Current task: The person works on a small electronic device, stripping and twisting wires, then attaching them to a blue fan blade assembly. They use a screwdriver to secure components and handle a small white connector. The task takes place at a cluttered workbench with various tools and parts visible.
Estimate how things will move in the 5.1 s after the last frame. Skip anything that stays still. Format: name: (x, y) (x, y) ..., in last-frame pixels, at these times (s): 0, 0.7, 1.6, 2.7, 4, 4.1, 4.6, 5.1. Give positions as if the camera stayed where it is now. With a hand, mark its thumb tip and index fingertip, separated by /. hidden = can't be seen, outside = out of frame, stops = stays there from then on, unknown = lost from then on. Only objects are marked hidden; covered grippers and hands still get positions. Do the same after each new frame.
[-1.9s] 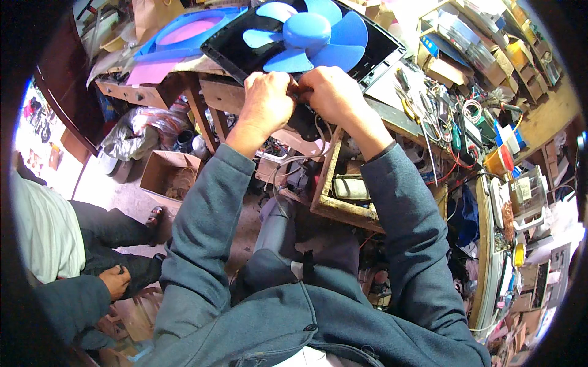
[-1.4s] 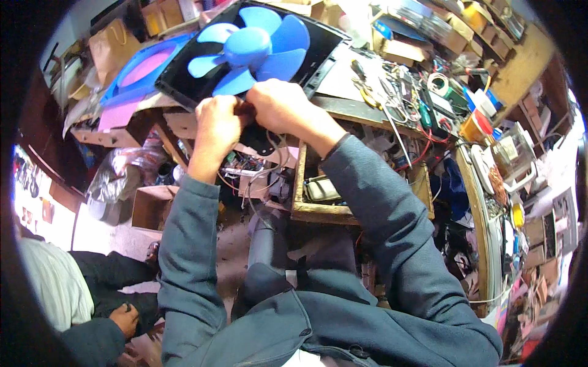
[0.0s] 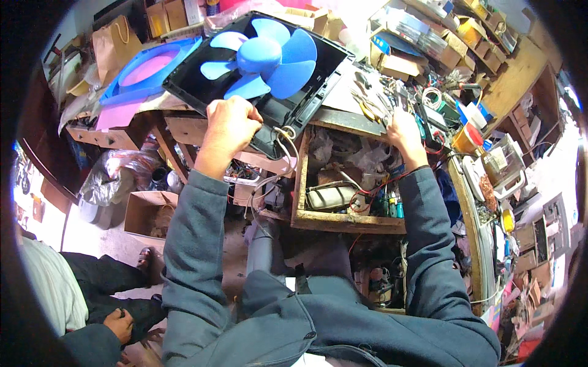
long screwdriver with black and yellow handle: (397, 112) (366, 51) (291, 54) (255, 49) (283, 60) (287, 62) (281, 60) (263, 56)
right hand: (387, 116)/(390, 118) (324, 68)/(328, 64) (274, 75)/(277, 68) (246, 79)/(253, 74) (266, 78)/(278, 62) (270, 81)/(281, 67) (264, 90)/(274, 72) (250, 101)/(265, 81)

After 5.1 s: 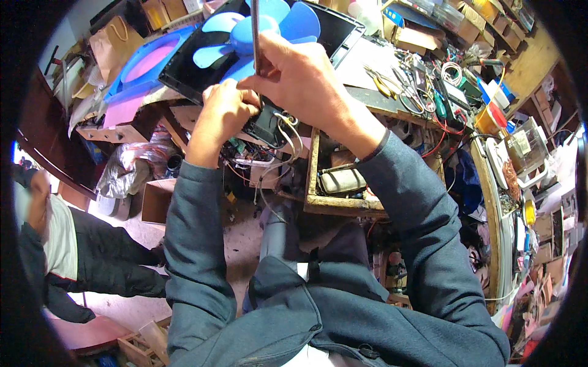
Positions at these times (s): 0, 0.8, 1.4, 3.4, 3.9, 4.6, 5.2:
long screwdriver with black and yellow handle: (255, 33) (262, 31) (257, 33) (253, 32) (256, 32) (239, 37) (241, 38)
right hand: (246, 82)/(260, 59) (248, 77)/(263, 65) (246, 70)/(260, 62) (246, 75)/(257, 70) (249, 72)/(257, 67) (245, 77)/(251, 69) (245, 84)/(257, 80)

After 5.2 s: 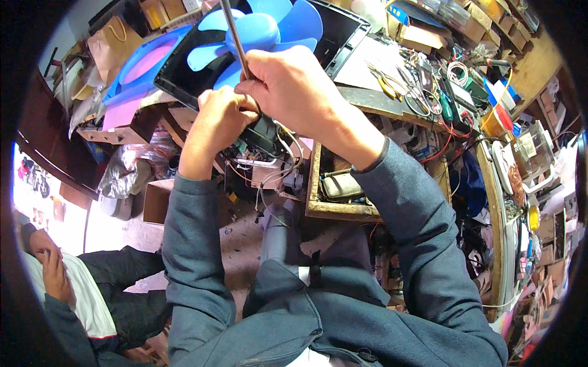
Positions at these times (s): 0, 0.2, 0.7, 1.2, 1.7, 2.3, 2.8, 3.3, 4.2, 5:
black exhaust fan with blue blades: (257, 50) (254, 47) (258, 52) (258, 53) (260, 52) (258, 56) (254, 66) (244, 50) (217, 59) (217, 59)
long screwdriver with black and yellow handle: (235, 39) (238, 36) (260, 10) (281, 2) (291, 2) (406, 65) (404, 78) (411, 97) (418, 94) (385, 182)
left hand: (253, 112)/(252, 112) (254, 110)/(253, 110) (256, 111)/(259, 112) (257, 108)/(259, 105) (259, 105)/(260, 99) (246, 63)/(247, 61) (248, 140)/(254, 128) (171, 110)/(188, 105) (158, 158)/(156, 151) (310, 203)/(302, 161)
right hand: (242, 86)/(255, 82) (243, 83)/(252, 75) (243, 86)/(257, 76) (261, 72)/(269, 65) (262, 65)/(277, 59) (404, 71)/(408, 74) (407, 91)/(409, 83) (385, 147)/(385, 141) (419, 113)/(418, 108) (474, 176)/(475, 166)

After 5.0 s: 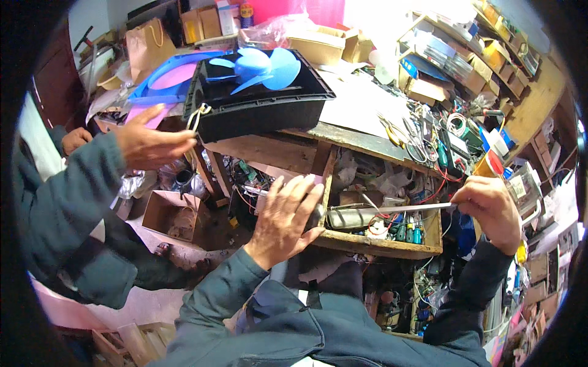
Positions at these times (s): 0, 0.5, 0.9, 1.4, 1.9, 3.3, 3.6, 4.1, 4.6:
long screwdriver with black and yellow handle: (386, 210) (351, 168) (374, 180) (429, 134) (414, 140) stops
crumpled white rag: (377, 229) (377, 229) (377, 229) (377, 229) (377, 229) (377, 229) (376, 230) (375, 230) (373, 192)
red and black test leads: (377, 207) (377, 207) (377, 207) (377, 207) (372, 205) (431, 174) stops
left hand: (318, 228)/(318, 190) (341, 226)/(344, 215) (369, 211)/(369, 192) (351, 227)/(350, 232) (348, 225)/(346, 234) (314, 189)/(341, 191) (294, 178)/(331, 183) (236, 189)/(265, 186) (272, 204)/(285, 204)
right hand: (459, 208)/(459, 200) (376, 225)/(374, 215) (383, 203)/(376, 199) (422, 137)/(428, 138) (366, 198)/(370, 181) (441, 143)/(442, 135) (345, 194)/(351, 179) (376, 225)/(375, 216) (378, 199)/(381, 199)

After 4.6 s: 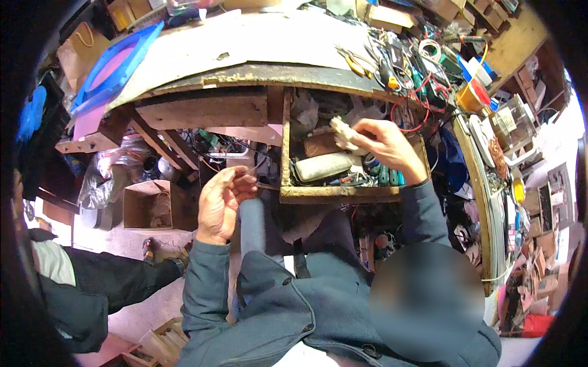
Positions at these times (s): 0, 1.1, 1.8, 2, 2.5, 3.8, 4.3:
crumpled white rag: (344, 134) (206, 170) (198, 174) (201, 174) (212, 160) (226, 124) (228, 140)
left hand: (227, 172)/(243, 167) (197, 161)/(205, 165) (195, 167)/(208, 155) (203, 169)/(215, 158) (207, 167)/(210, 152) (165, 168)/(207, 141) (176, 183)/(226, 148)
right hand: (351, 141)/(354, 140) (207, 180)/(212, 173) (206, 178)/(207, 164) (212, 193)/(199, 175) (208, 152)/(205, 157) (224, 114)/(218, 111) (221, 122)/(222, 134)

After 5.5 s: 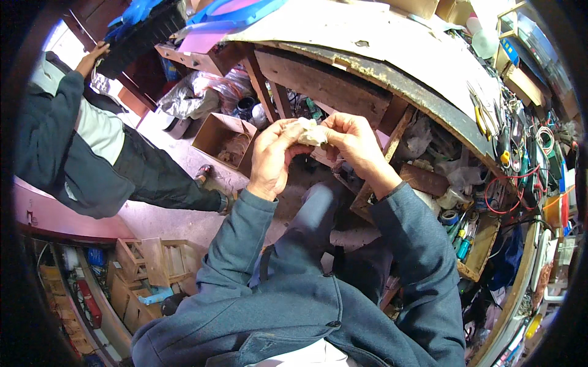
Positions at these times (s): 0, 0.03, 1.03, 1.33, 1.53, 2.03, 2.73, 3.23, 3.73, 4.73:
crumpled white rag: (311, 134) (310, 134) (305, 139) (307, 135) (308, 132) (311, 129) (305, 124) (313, 145) (333, 150) (309, 159)
left hand: (298, 127)/(304, 121) (295, 125)/(302, 120) (299, 125)/(300, 122) (299, 126)/(300, 125) (289, 124)/(302, 122) (275, 119)/(329, 128) (273, 119)/(309, 118) (276, 131)/(324, 137) (319, 148)/(346, 143) (300, 137)/(316, 149)
right hand: (318, 131)/(318, 135) (318, 131)/(318, 134) (313, 139)/(320, 138) (312, 131)/(316, 134) (323, 122)/(323, 119) (314, 128)/(310, 125) (318, 133)/(308, 116) (313, 143)/(315, 133) (337, 119)/(336, 127) (307, 155)/(306, 146)

